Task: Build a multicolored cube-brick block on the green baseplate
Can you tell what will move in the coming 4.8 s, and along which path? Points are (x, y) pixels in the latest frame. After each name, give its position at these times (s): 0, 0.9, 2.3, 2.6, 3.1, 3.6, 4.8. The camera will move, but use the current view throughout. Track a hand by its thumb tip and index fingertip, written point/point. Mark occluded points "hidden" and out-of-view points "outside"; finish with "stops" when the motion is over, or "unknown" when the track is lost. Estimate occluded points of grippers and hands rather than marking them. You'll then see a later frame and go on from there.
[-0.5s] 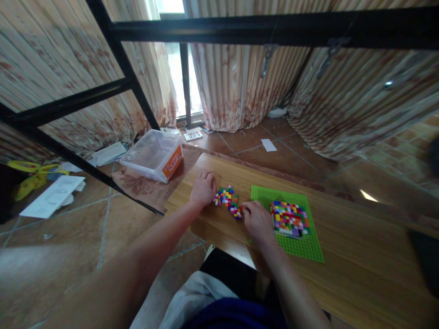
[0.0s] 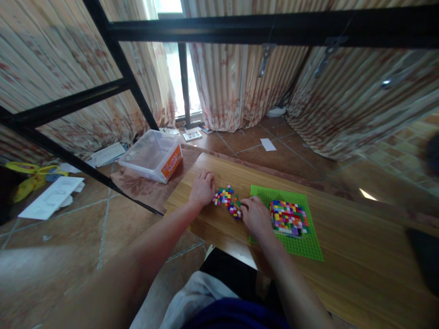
right hand: (243, 205)/(238, 206) (240, 199)/(236, 194) (242, 207)/(233, 201) (242, 206)/(231, 200) (239, 202)/(231, 200) (242, 200)/(232, 197) (228, 212)/(225, 212)

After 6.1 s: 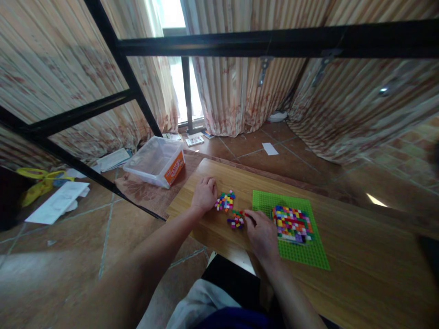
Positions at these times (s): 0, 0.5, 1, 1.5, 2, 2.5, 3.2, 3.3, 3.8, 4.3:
small white cube brick: hidden hidden hidden hidden (241, 211) (242, 210) (246, 213) (246, 214) (246, 216) (297, 253)
right hand: (247, 216)/(241, 213) (250, 215)/(240, 210) (243, 197)/(233, 190) (241, 206)/(234, 205) (241, 210)/(241, 211) (242, 213)/(239, 212) (248, 214)/(241, 216) (246, 215)/(241, 217) (247, 217)/(242, 217) (302, 258)/(294, 250)

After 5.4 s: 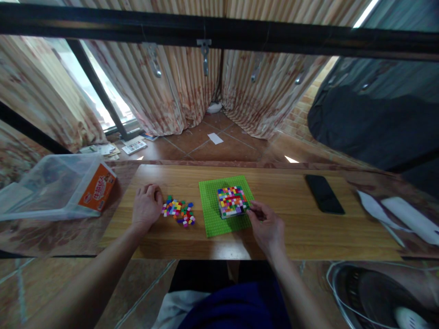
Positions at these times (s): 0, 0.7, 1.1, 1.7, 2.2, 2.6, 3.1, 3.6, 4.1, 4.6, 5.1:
small purple cube brick: hidden hidden hidden hidden (192, 221) (209, 225) (244, 208) (244, 206) (244, 204) (245, 204) hidden
right hand: (249, 210)/(249, 203) (251, 209)/(250, 191) (250, 209)/(254, 196) (205, 226)/(199, 226) (194, 217)/(192, 225) (212, 227)/(206, 228) (248, 212)/(245, 211) (248, 208)/(249, 202) (245, 206)/(244, 203) (245, 210)/(244, 204) (238, 203)/(242, 195)

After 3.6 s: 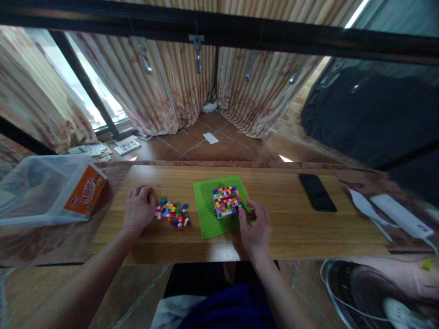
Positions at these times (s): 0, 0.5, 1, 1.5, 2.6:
right hand: (243, 209)/(245, 203) (241, 207)/(239, 203) (241, 211)/(239, 204) (233, 204)/(237, 195) (188, 209)/(181, 211)

